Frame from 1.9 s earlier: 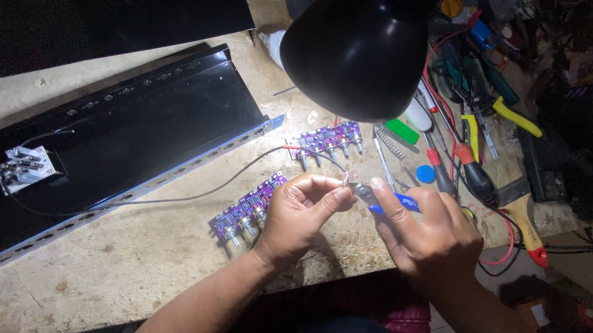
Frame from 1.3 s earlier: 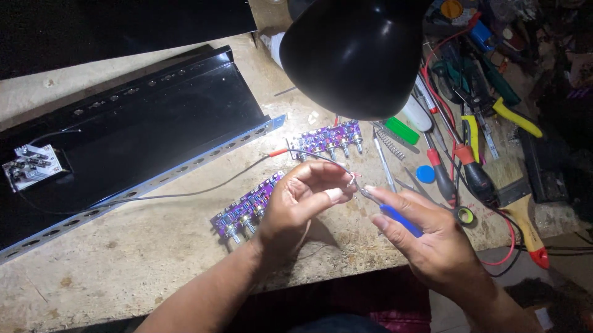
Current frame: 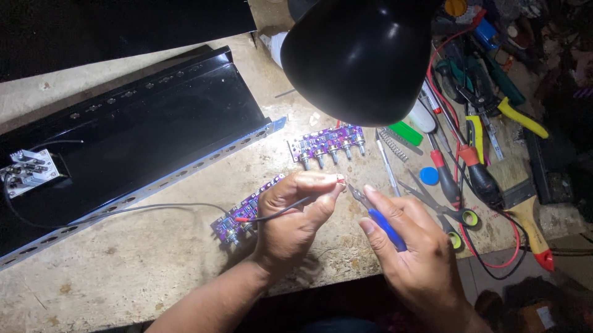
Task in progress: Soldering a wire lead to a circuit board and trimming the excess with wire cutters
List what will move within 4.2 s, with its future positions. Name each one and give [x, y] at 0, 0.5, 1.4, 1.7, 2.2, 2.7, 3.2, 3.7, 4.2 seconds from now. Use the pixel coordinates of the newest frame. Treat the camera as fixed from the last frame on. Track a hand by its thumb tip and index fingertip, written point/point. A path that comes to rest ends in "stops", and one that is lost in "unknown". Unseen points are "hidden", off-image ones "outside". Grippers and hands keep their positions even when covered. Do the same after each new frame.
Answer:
blue-handled wire cutters: [377, 216] [366, 216] [363, 213] [368, 214] [374, 215] [371, 220] [375, 223] [375, 220] [394, 203]
left hand: [339, 193]/[337, 185] [334, 198]/[327, 192] [334, 193]/[326, 190] [336, 195]/[329, 191] [343, 192]/[338, 170] [343, 192]/[334, 175] [345, 195]/[335, 181] [345, 192]/[333, 183] [341, 188]/[341, 174]
right hand: [366, 224]/[369, 190] [357, 223]/[362, 187] [353, 221]/[351, 187] [357, 221]/[354, 193] [365, 224]/[353, 201] [361, 228]/[359, 200] [365, 231]/[365, 199] [366, 226]/[365, 207] [384, 208]/[393, 174]

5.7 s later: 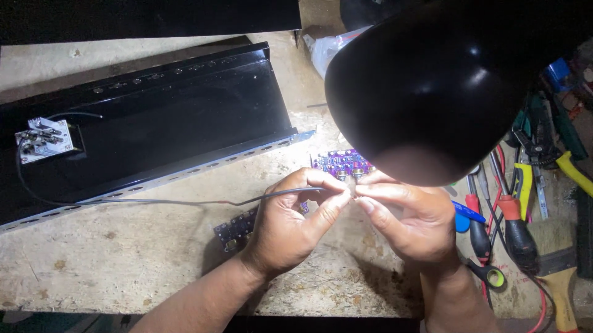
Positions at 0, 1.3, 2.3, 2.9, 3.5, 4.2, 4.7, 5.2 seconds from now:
thin black cable: [167, 202] [178, 201] [169, 206] [169, 208] [168, 229] [173, 212] [169, 208] [166, 205]
left hand: [345, 195]/[340, 193] [350, 209]/[335, 191] [344, 204]/[326, 187] [345, 205]/[327, 188] [345, 200]/[326, 196] [345, 203]/[336, 197] [344, 203]/[336, 197] [344, 206]/[340, 204]
right hand: [361, 205]/[361, 190] [368, 214]/[365, 204] [377, 204]/[369, 189] [365, 215]/[364, 202] [348, 234]/[362, 204] [359, 208]/[356, 209] [369, 197]/[361, 200] [354, 214]/[349, 209]

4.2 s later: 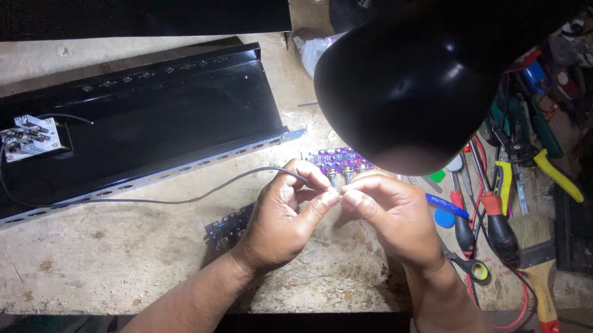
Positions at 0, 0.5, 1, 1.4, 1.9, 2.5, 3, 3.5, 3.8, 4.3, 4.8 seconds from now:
thin black cable: [162, 202] [158, 198] [155, 194] [160, 199] [189, 198] [176, 213] [124, 230] [154, 201] [168, 206] [158, 218] [187, 171]
yellow-handled wire strippers: [524, 164] [524, 164] [524, 164] [524, 164] [524, 164] [546, 152] [528, 187] [369, 210] [374, 214] [506, 180] [518, 182]
left hand: [333, 194]/[324, 187] [332, 193]/[324, 188] [332, 195]/[328, 193] [333, 197]/[335, 194] [319, 196]/[311, 183] [393, 203]/[370, 190] [355, 186]/[348, 177] [359, 182]/[341, 173] [350, 168]/[330, 168] [298, 131]/[286, 128] [280, 122]/[266, 120]
right hand: [346, 197]/[343, 199] [355, 188]/[349, 192] [341, 205]/[336, 201] [342, 200]/[337, 204] [345, 212]/[340, 194] [517, 178]/[531, 192] [525, 215]/[531, 201] [379, 231]/[350, 216] [389, 238]/[365, 213] [497, 182]/[523, 154] [556, 243]/[544, 248]

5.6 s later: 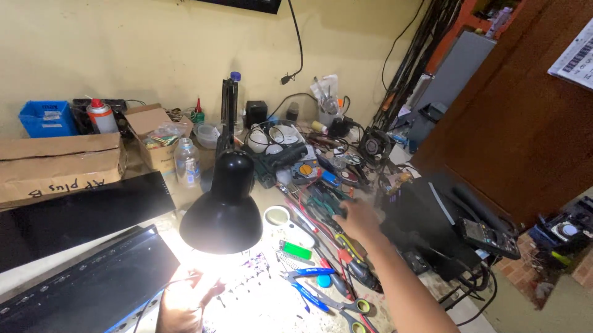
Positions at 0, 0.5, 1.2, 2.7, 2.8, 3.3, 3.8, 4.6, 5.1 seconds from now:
thin black cable: [148, 302] [146, 315] outside outside outside outside outside outside outside
green-handled wire strippers: [341, 196] [350, 193] [328, 269] [284, 307] [284, 307] [281, 307] [283, 310] [278, 298] [275, 297]
left hand: [215, 271]/[211, 265] [226, 275]/[226, 270] [242, 279]/[245, 280] [244, 288]/[229, 293] [244, 287]/[229, 293] [244, 286]/[231, 292] [241, 286]/[235, 294] [234, 281]/[221, 294] [234, 283]/[219, 296]
right hand: [333, 216]/[342, 207] [339, 198]/[345, 200] [331, 308]/[328, 305] outside/[265, 321] outside/[266, 319] [267, 327]/[260, 329] [264, 329]/[258, 326] [260, 321]/[253, 313] [253, 316]/[255, 322]

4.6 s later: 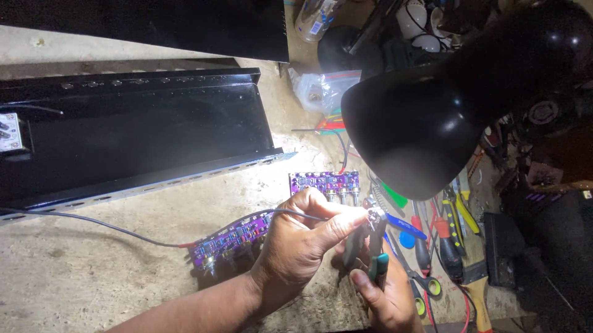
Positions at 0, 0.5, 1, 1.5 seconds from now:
right hand: [357, 273]/[340, 249] [358, 268]/[345, 265] [358, 266]/[347, 271] [355, 267]/[342, 271]

